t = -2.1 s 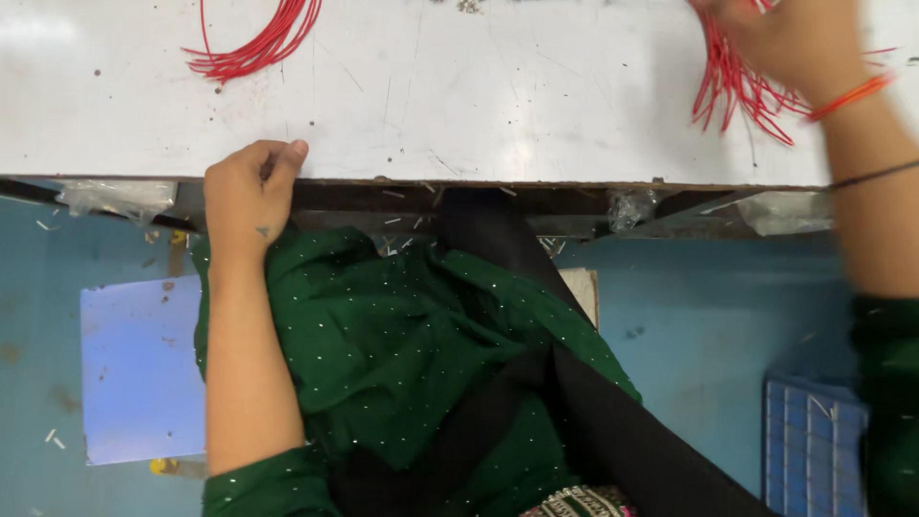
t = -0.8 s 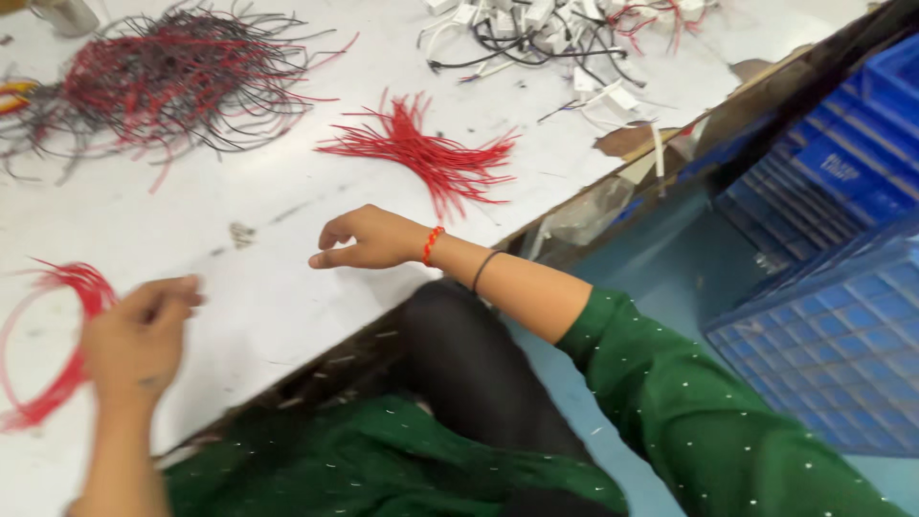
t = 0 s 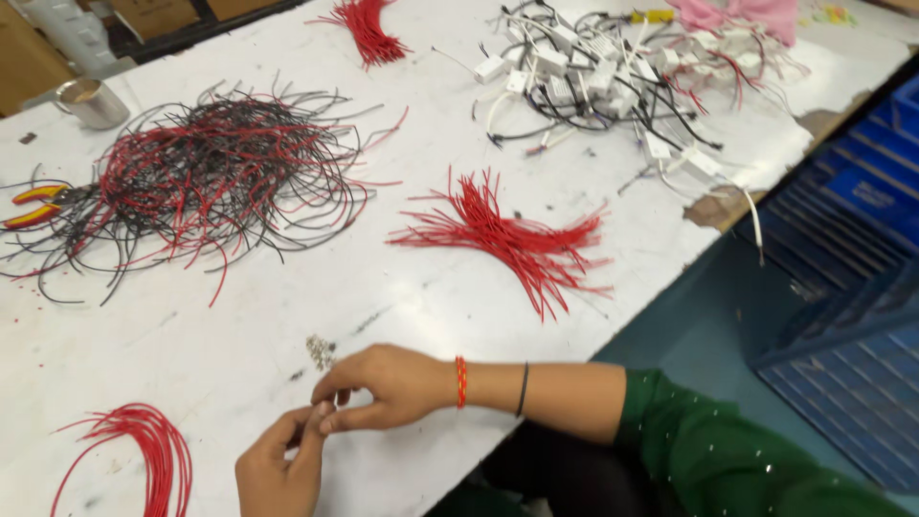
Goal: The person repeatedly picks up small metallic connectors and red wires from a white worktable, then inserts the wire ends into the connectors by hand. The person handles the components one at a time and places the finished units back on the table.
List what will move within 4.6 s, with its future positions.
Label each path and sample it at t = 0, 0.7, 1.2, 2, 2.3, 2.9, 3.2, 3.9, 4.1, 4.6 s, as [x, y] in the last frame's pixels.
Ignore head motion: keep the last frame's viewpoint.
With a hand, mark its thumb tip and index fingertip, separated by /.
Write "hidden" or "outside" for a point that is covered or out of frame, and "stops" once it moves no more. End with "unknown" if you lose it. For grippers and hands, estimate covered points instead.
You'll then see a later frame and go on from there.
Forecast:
left hand: [322, 416]/[322, 412] [350, 420]/[345, 418] [358, 427]/[348, 423] [348, 427]/[333, 424] [341, 426]/[327, 430] [347, 419]/[332, 428] [349, 418]/[335, 431] [146, 464]/[105, 477] [157, 471]/[133, 483] [63, 485]/[66, 487]
right hand: [330, 433]/[321, 409] [346, 401]/[338, 391] [343, 403]/[337, 393] [328, 402]/[324, 396] [323, 407]/[320, 400] [335, 403]/[331, 398] stops

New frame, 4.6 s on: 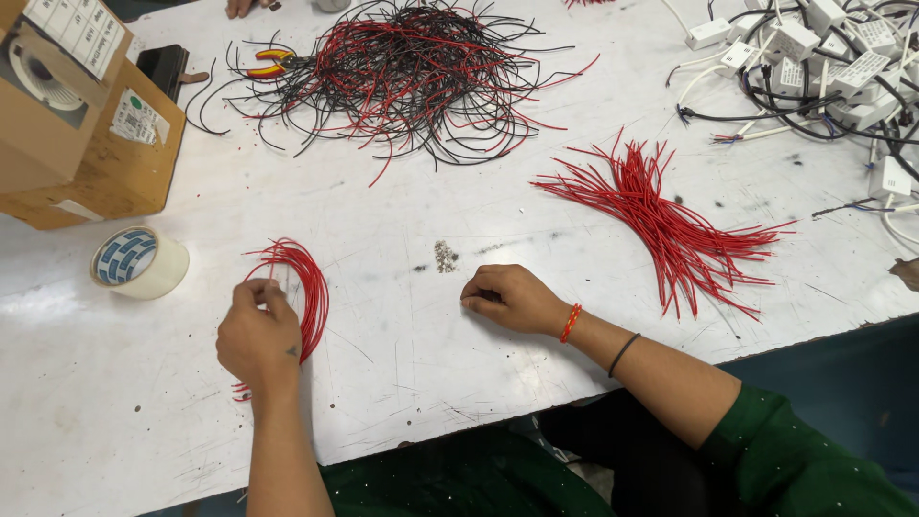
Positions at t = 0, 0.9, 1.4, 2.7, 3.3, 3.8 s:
thin red wire: [269, 276] [485, 308] [431, 404] [474, 351] [478, 368] [482, 382]
left hand: [270, 284]/[270, 287] [480, 320]/[484, 330] [485, 314]/[497, 321] [489, 314]/[494, 322] [488, 317]/[489, 327] [495, 321]/[489, 331]
right hand: [468, 304]/[467, 301] [507, 245]/[499, 248] [487, 292]/[479, 293] [482, 293]/[485, 304] [480, 296]/[482, 309] [482, 290]/[477, 305]

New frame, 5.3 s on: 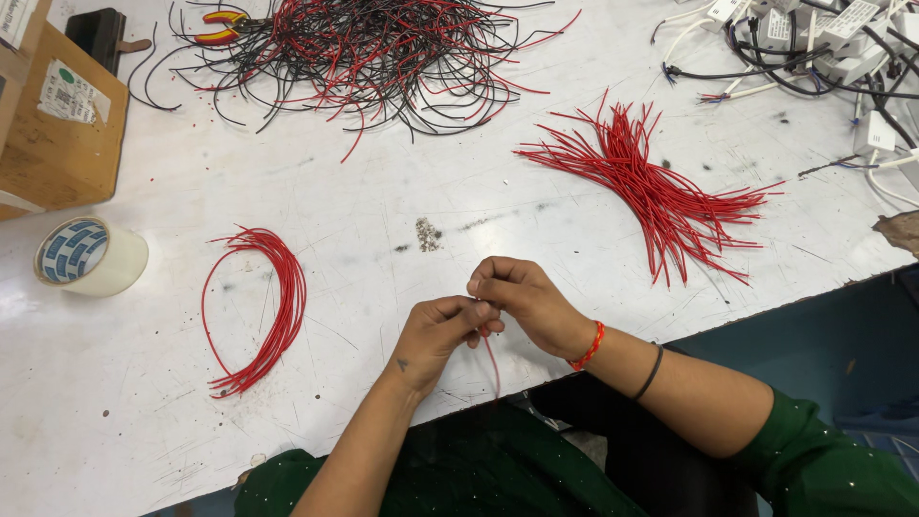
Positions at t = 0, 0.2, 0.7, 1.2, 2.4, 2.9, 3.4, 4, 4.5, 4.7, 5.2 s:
thin red wire: [495, 373] [478, 402] [490, 377] [480, 305] [468, 361] [460, 360] [473, 379] [512, 358] [489, 397] [470, 377] [471, 379]
left hand: [486, 308]/[489, 323] [492, 309]/[482, 324] [481, 311]/[483, 323] [487, 311]/[486, 323] [378, 268]/[386, 282] [418, 271]/[435, 268] [467, 296]/[475, 295] [500, 309]/[504, 315] [474, 320]/[481, 330] [464, 319]/[467, 330] [455, 321]/[468, 331]
right hand: [476, 285]/[477, 299] [475, 286]/[474, 299] [476, 283]/[475, 296] [477, 281]/[474, 295] [460, 329]/[442, 327] [471, 347]/[451, 353] [480, 276]/[467, 273] [487, 284]/[488, 292] [482, 298]/[479, 302] [481, 300]/[476, 307] [484, 303]/[481, 313]

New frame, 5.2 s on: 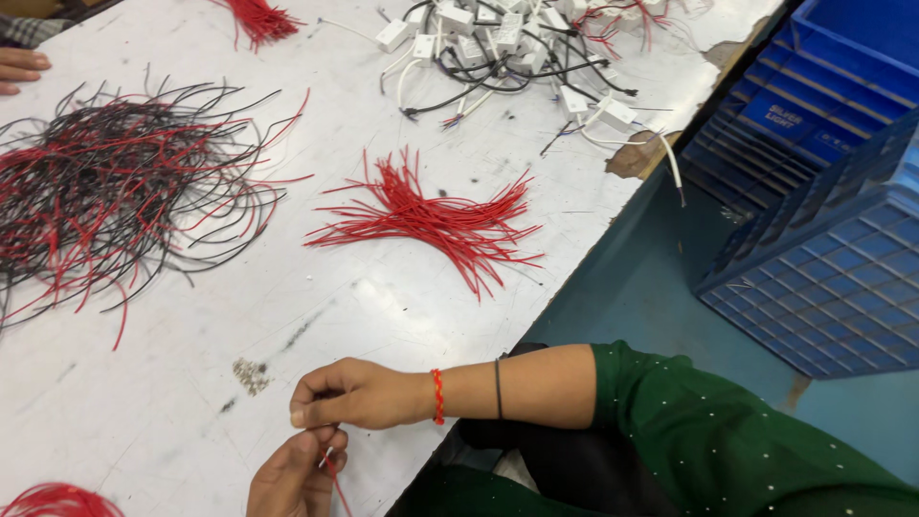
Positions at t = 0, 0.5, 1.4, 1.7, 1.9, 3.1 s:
thin red wire: [342, 495] [332, 472] [313, 484] [276, 490] [266, 496] [268, 402]
left hand: [305, 443]/[325, 442] [309, 426]/[318, 433] [258, 430]/[266, 437] [193, 442]/[203, 456] [188, 444]/[201, 458] [41, 514]/[117, 493]
right hand: [302, 421]/[307, 431] [288, 408]/[288, 417] [280, 401]/[269, 414] [293, 489]/[291, 493] [286, 504]/[289, 513] [337, 398]/[336, 392]

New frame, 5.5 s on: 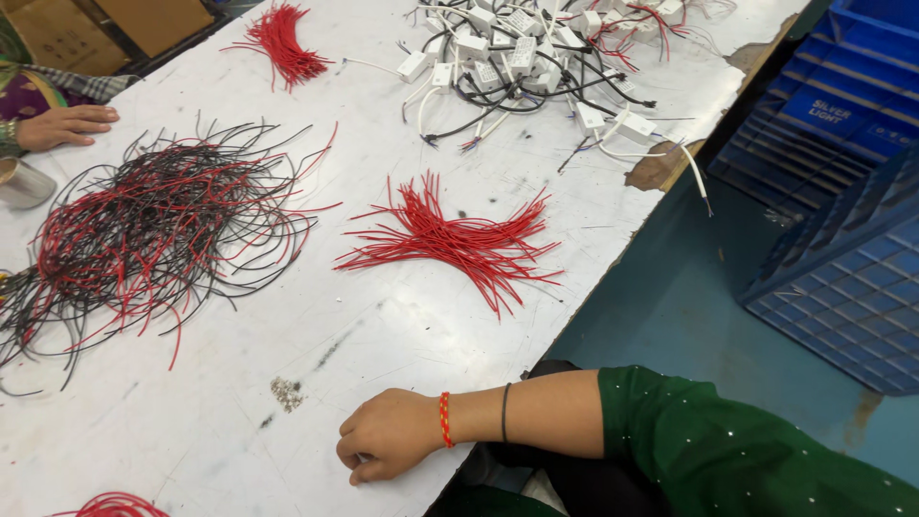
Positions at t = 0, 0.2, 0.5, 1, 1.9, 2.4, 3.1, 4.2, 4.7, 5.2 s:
thin red wire: hidden hidden [334, 407] [386, 443] [368, 489] [375, 475] [381, 485] stops
right hand: [357, 484]/[368, 469] [357, 481]/[359, 461] [328, 452]/[315, 424] [347, 380]/[339, 396] [375, 511]/outside [398, 353]/[289, 497] [368, 392]/outside [322, 390]/[317, 450] stops

